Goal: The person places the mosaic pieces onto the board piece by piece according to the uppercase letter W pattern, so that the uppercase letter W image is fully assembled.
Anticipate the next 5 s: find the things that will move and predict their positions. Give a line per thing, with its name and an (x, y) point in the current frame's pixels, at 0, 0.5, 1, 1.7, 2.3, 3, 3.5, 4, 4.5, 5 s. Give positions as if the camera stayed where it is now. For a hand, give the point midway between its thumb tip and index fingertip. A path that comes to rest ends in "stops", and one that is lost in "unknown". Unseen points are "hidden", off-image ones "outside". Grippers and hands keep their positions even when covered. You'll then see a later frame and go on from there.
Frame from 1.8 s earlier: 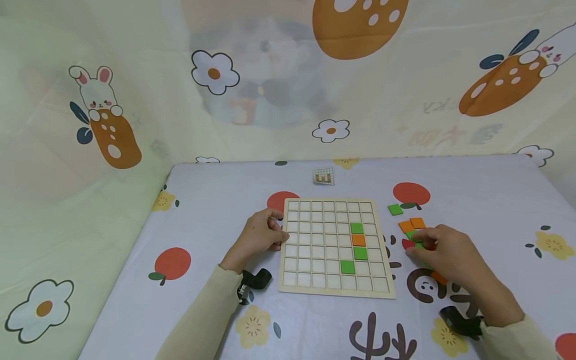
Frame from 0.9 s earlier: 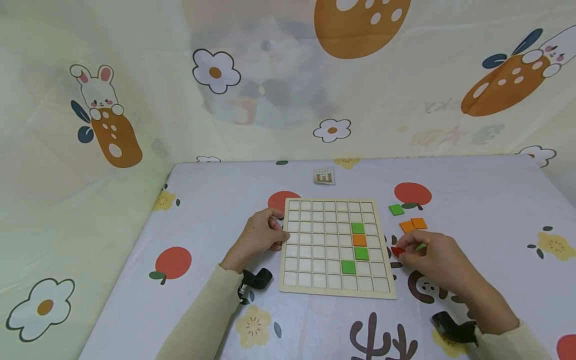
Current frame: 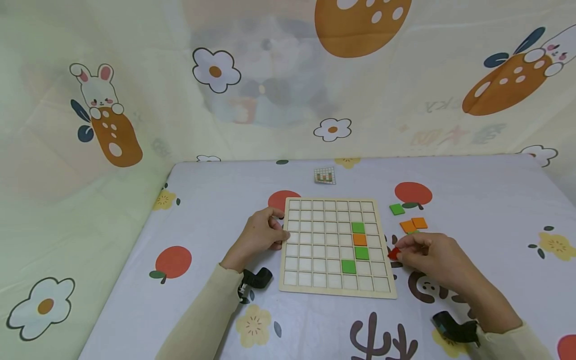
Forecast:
red quarter-circle tile: (393, 254) (395, 253) (378, 262) (365, 266) stops
right hand: (403, 251) (404, 251) (387, 257) (375, 260) (370, 264) (416, 249) (433, 228) (426, 224) (426, 217) (432, 226)

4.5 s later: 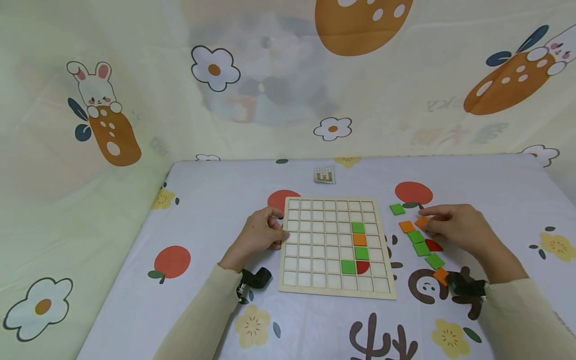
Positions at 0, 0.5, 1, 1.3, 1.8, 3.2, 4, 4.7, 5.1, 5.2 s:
orange square tile: (423, 222) (427, 227) (416, 223) (388, 227) (356, 233) (334, 238) stops
right hand: (426, 217) (432, 226) (421, 224) (395, 228) (365, 234) (343, 239) (342, 239) (341, 239) (367, 222) (378, 217)

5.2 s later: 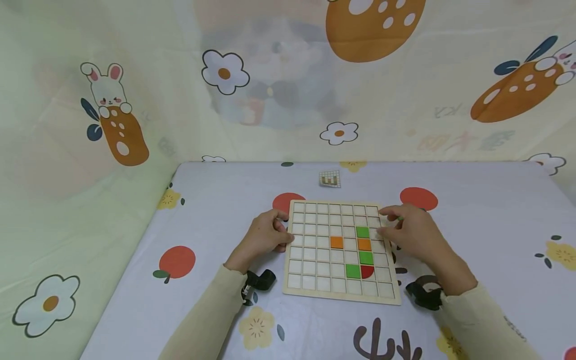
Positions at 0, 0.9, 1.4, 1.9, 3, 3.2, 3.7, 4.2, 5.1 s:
green square tile: (402, 215) (401, 217) (405, 218) (407, 219) (353, 244) (346, 249) (339, 252) stops
right hand: (383, 221) (406, 214) (408, 216) (410, 220) (360, 245) (353, 250) (348, 253) stops

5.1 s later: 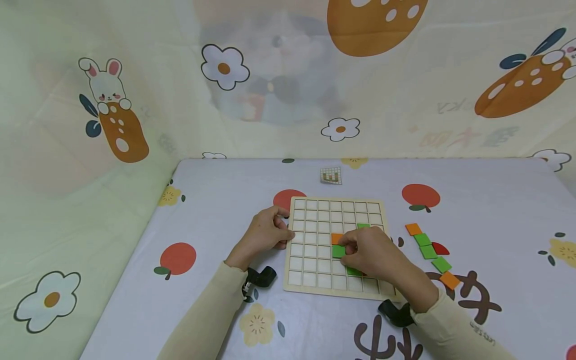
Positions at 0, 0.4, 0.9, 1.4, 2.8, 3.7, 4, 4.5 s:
orange square tile: (413, 229) (413, 229) (413, 229) (413, 229) (400, 224) (401, 232) (392, 233) (359, 256)
right hand: (348, 252) (348, 252) (347, 252) (366, 235) (407, 220) (407, 233) (397, 235) (365, 257)

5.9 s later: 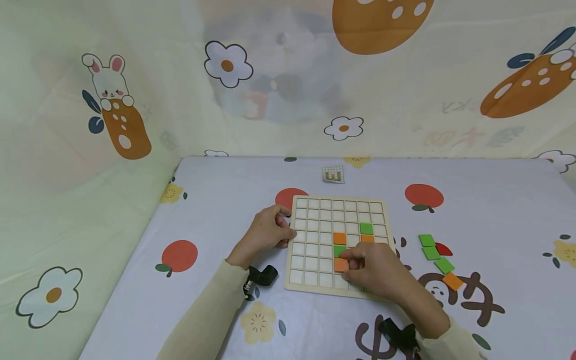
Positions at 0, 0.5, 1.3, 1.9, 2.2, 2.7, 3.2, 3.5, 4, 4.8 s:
green square tile: (445, 266) (445, 266) (445, 266) (444, 265) (444, 265) (443, 264) (427, 259) (417, 260) (413, 260) (356, 254)
right hand: (348, 264) (348, 265) (349, 260) (413, 241) (443, 255) (445, 262) (429, 254) (423, 259) (419, 261) (364, 256)

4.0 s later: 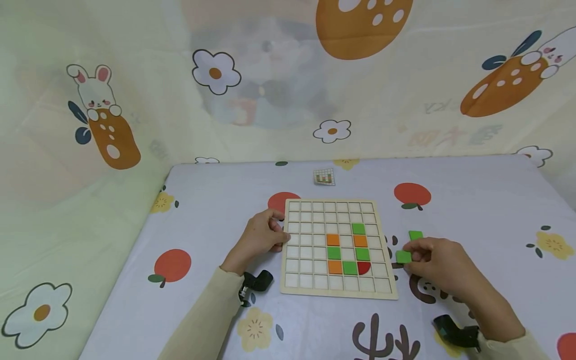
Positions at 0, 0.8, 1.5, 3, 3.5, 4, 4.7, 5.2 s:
green square tile: (403, 257) (348, 254) (326, 263) (320, 265) stops
right hand: (409, 258) (357, 255) (336, 264) (331, 266) (331, 265) (335, 260) (407, 232) (420, 238)

